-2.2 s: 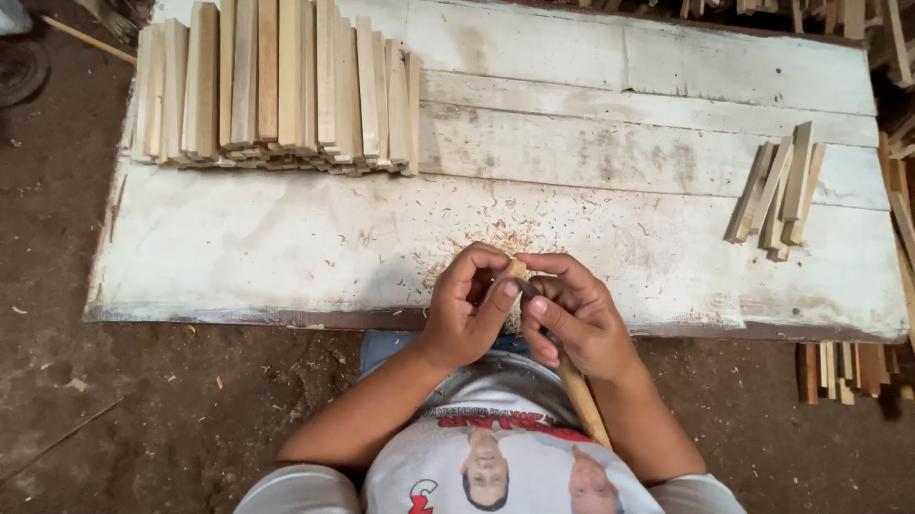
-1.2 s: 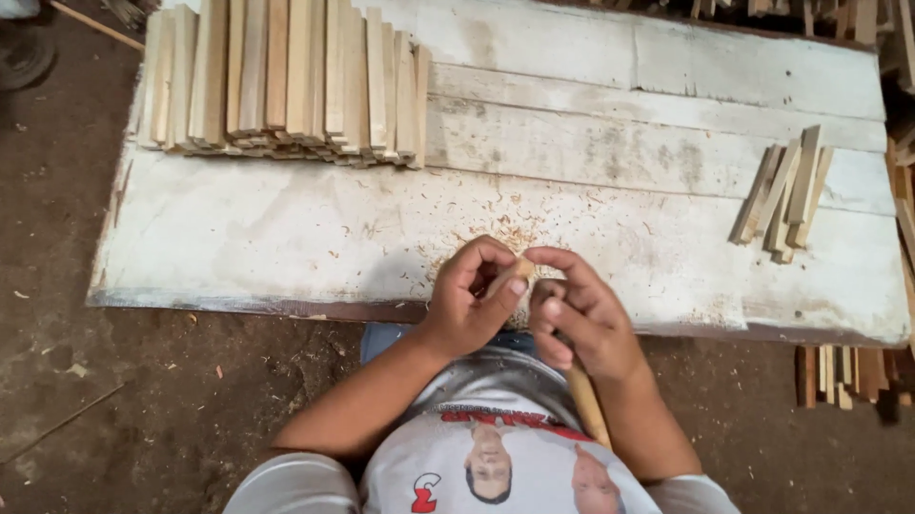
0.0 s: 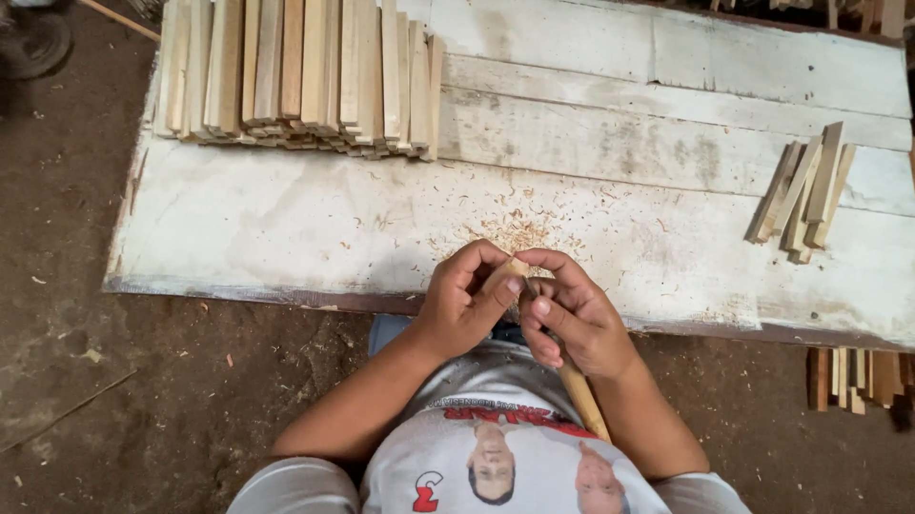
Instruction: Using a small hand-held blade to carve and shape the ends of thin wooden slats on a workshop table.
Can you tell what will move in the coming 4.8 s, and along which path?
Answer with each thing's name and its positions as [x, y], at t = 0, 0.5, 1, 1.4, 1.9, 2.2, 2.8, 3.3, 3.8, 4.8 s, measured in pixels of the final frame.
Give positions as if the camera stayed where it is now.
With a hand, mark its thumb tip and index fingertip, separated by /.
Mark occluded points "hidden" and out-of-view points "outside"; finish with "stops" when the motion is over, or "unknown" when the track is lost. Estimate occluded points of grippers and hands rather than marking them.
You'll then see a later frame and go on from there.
carving knife with long wooden handle: [570, 371] [574, 364] [575, 371] [584, 356] [579, 367] [627, 353] [598, 368] [589, 370] [596, 372] [577, 381]
pale wooden slat: [506, 277] [510, 278] [511, 271] [516, 294] [474, 254] [525, 285] [539, 269] [542, 268] [550, 274] [513, 286]
left hand: [515, 279]/[510, 276] [520, 273]/[516, 280] [503, 265]/[520, 270] [510, 297]/[531, 304] [410, 224]/[442, 207] [468, 316]/[485, 293] [545, 280]/[550, 248] [538, 280]/[545, 243] [551, 284]/[557, 252] [522, 289]/[515, 291]
right hand: [537, 304]/[523, 259] [545, 295]/[531, 266] [545, 302]/[528, 248] [563, 272]/[551, 241] [540, 302]/[536, 271] [596, 277]/[609, 233] [573, 293]/[566, 245] [557, 295]/[551, 255] [568, 297]/[559, 256] [545, 315]/[531, 280]

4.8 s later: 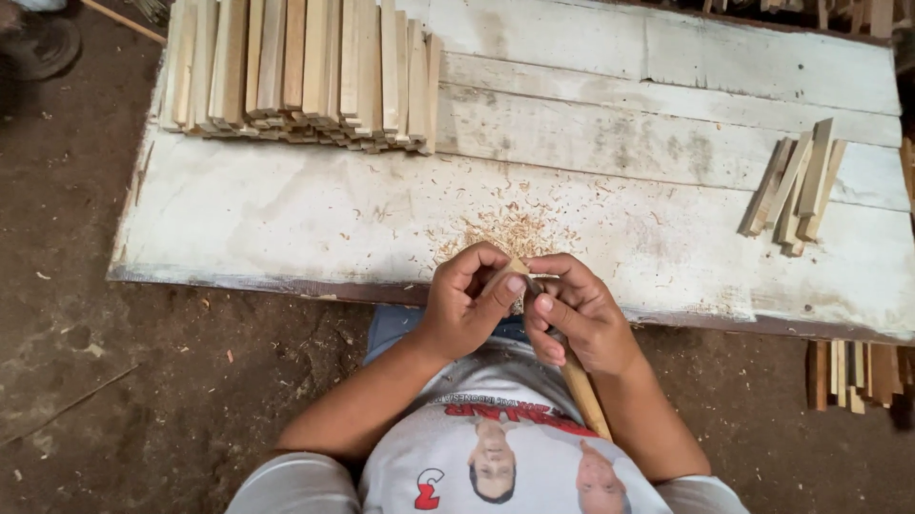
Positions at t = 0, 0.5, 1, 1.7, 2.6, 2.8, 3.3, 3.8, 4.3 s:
carving knife with long wooden handle: [570, 366] [570, 357] [570, 365] [562, 368] [572, 365] [558, 363] [559, 359] [572, 354] [588, 274]
pale wooden slat: [509, 274] [502, 269] [505, 284] [505, 280] [495, 270] [499, 273] [498, 274] [499, 287] [502, 225]
left hand: [517, 276]/[511, 279] [514, 268]/[511, 275] [520, 282]/[508, 272] [509, 286]/[506, 268] [477, 264]/[501, 263] [484, 266]/[499, 266] [485, 263]/[498, 281] [494, 289]/[509, 263] [481, 280]/[476, 254]
right hand: [540, 301]/[526, 267] [538, 290]/[521, 259] [537, 290]/[523, 260] [531, 307]/[516, 260] [543, 294]/[526, 256] [524, 299]/[507, 259] [525, 292]/[509, 266] [543, 275]/[531, 246] [536, 165]/[545, 116]

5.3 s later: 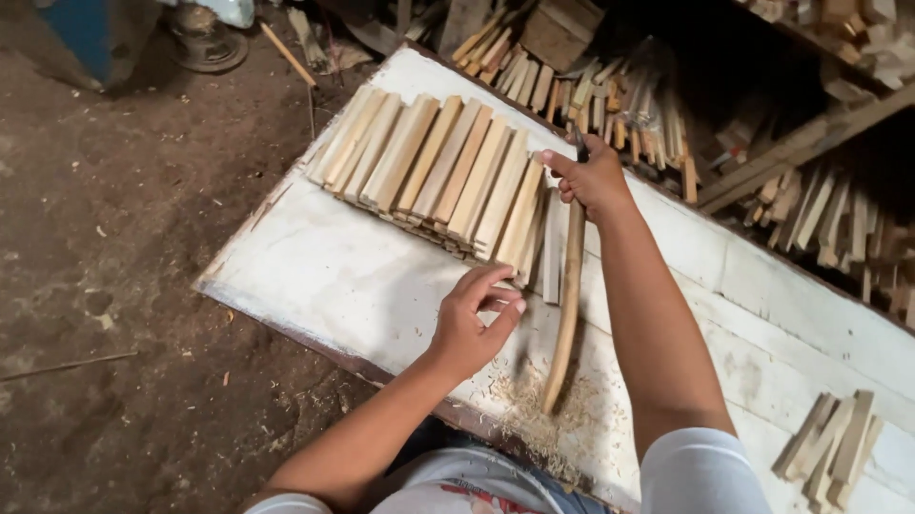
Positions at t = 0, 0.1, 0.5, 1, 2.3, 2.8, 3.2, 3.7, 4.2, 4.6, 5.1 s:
carving knife with long wooden handle: [573, 271] [591, 288] [657, 459] outside outside outside outside outside outside outside outside
pale wooden slat: [825, 437] [825, 437] [825, 437] [825, 437] [705, 451] [597, 421] [586, 436] [545, 430] [541, 428] [537, 424] [557, 427]
left hand: [520, 303]/[511, 271] [521, 313]/[515, 286] [596, 419]/[596, 386] outside [741, 445]/[748, 419] [596, 435]/[611, 408] [601, 459]/[614, 435] [567, 443]/[563, 434] [569, 435]/[559, 435] [563, 438]/[553, 421] [554, 426]/[564, 428]
right hand: [545, 156]/[570, 144] [568, 161]/[586, 150] [676, 334]/[687, 311] [814, 460]/[787, 424] outside/[791, 489] [613, 463]/[616, 407] [626, 441]/[622, 408] [586, 477]/[579, 422] [584, 464]/[578, 426] [577, 469]/[571, 417] [593, 478]/[580, 416]

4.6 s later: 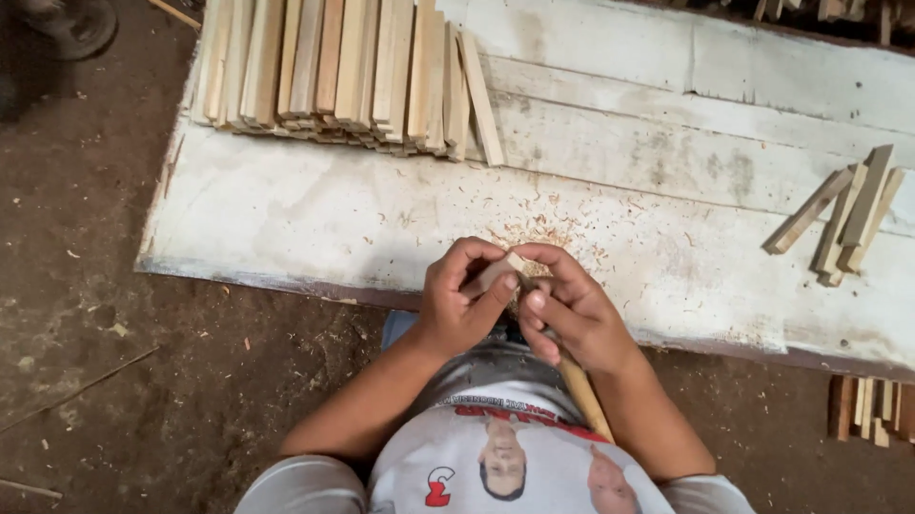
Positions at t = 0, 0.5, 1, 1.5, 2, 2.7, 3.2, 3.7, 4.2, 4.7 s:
carving knife with long wooden handle: [569, 368] [577, 372] [571, 367] [572, 365] [572, 360] [570, 359] [603, 356] [621, 357] [611, 362] [599, 361]
pale wooden slat: [495, 273] [508, 267] [507, 271] [511, 265] [510, 271] [507, 269] [464, 280] [538, 308] [549, 261] [558, 254]
left hand: [513, 275]/[502, 263] [490, 263]/[508, 264] [504, 272]/[505, 267] [495, 262]/[510, 266] [488, 259]/[509, 271] [490, 258]/[506, 265] [416, 258]/[484, 297] [515, 321]/[552, 248] [553, 270]/[560, 233] [546, 270]/[553, 237]
right hand: [533, 298]/[517, 253] [545, 299]/[524, 248] [535, 298]/[519, 257] [535, 292]/[516, 248] [535, 294]/[517, 256] [532, 290]/[515, 254] [583, 259]/[569, 224] [580, 272]/[579, 233] [592, 281]/[582, 237] [568, 283]/[562, 239]

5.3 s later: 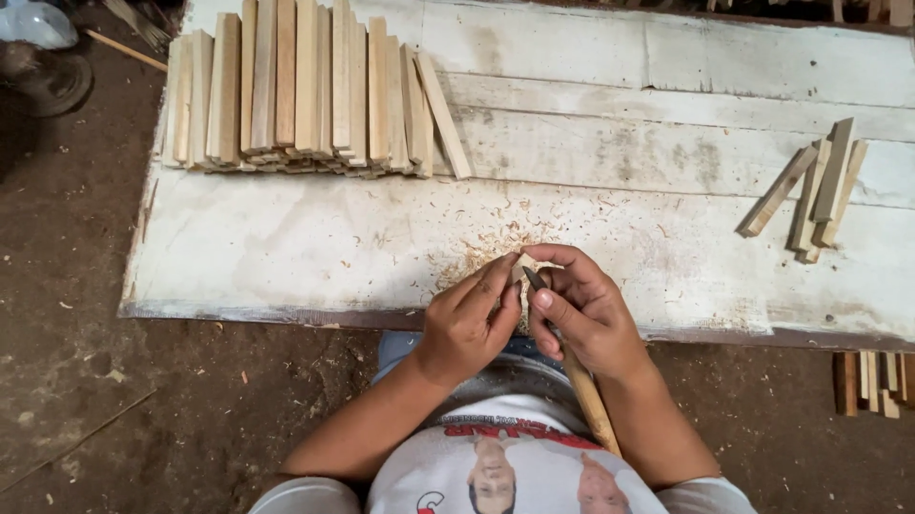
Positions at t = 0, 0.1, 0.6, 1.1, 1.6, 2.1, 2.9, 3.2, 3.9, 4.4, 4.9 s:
pale wooden slat: [520, 268] [520, 272] [493, 282] [489, 285] [488, 282] [491, 284] [491, 298] [491, 278] [497, 288] [502, 291] [472, 329]
left hand: [511, 285]/[515, 253] [512, 288]/[514, 256] [501, 276]/[502, 272] [505, 278]/[497, 284] [501, 282]/[493, 276] [499, 290]/[491, 279] [504, 297]/[495, 293] [479, 273]/[507, 284] [507, 289]/[503, 293] [511, 291]/[513, 292] [489, 289]/[512, 269]
right hand: [538, 294]/[527, 254] [539, 292]/[525, 259] [531, 306]/[512, 262] [526, 303]/[508, 269] [544, 275]/[530, 246] [523, 307]/[504, 261] [527, 303]/[510, 275] [549, 293]/[534, 253] [526, 309]/[509, 269] [530, 310]/[513, 267] [527, 310]/[513, 255]

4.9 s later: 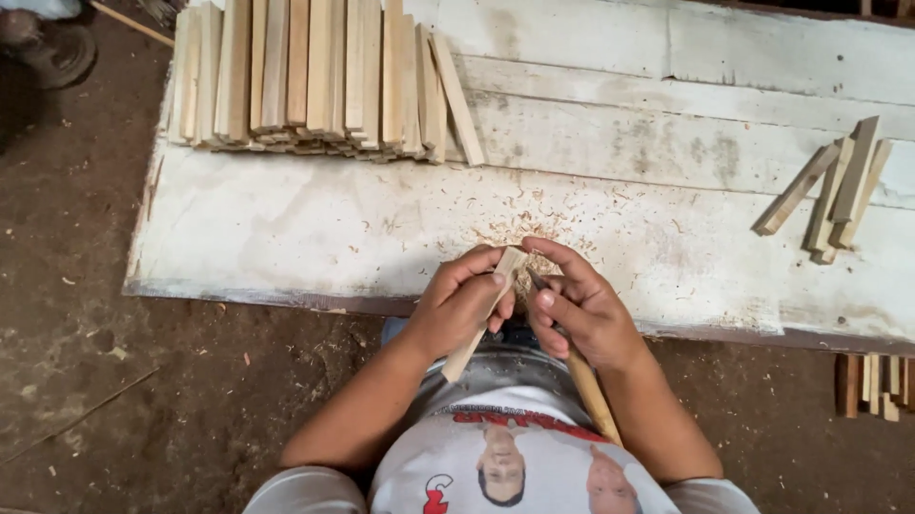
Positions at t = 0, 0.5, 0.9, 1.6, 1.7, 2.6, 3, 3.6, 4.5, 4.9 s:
carving knife with long wooden handle: [578, 366] [583, 354] [602, 338] [532, 152] [529, 153] [574, 203] [770, 353] [768, 379] [602, 344] [604, 348]
pale wooden slat: [483, 314] [484, 311] [490, 304] [467, 95] [464, 85] [471, 101] stops
brownish wooden slat: [796, 190] [796, 190] [796, 190] [796, 190] [796, 190] [796, 190] [796, 190] [790, 172] [561, 237] [553, 251]
left hand: [502, 275]/[527, 255] [509, 270]/[519, 249] [516, 277]/[518, 250] [477, 149]/[445, 128] [475, 143]/[447, 124] [490, 171]/[469, 137] [768, 208]/[752, 189] [814, 169]/[809, 143] [557, 245]/[562, 216] [555, 261]/[558, 241]
right hand: [541, 297]/[529, 241] [547, 277]/[534, 244] [568, 252]/[569, 206] [465, 46]/[491, 12] [462, 46]/[484, 20] [516, 88]/[537, 46] [787, 249]/[793, 209] [805, 286]/[789, 255] [577, 269]/[569, 214] [583, 269]/[569, 236]

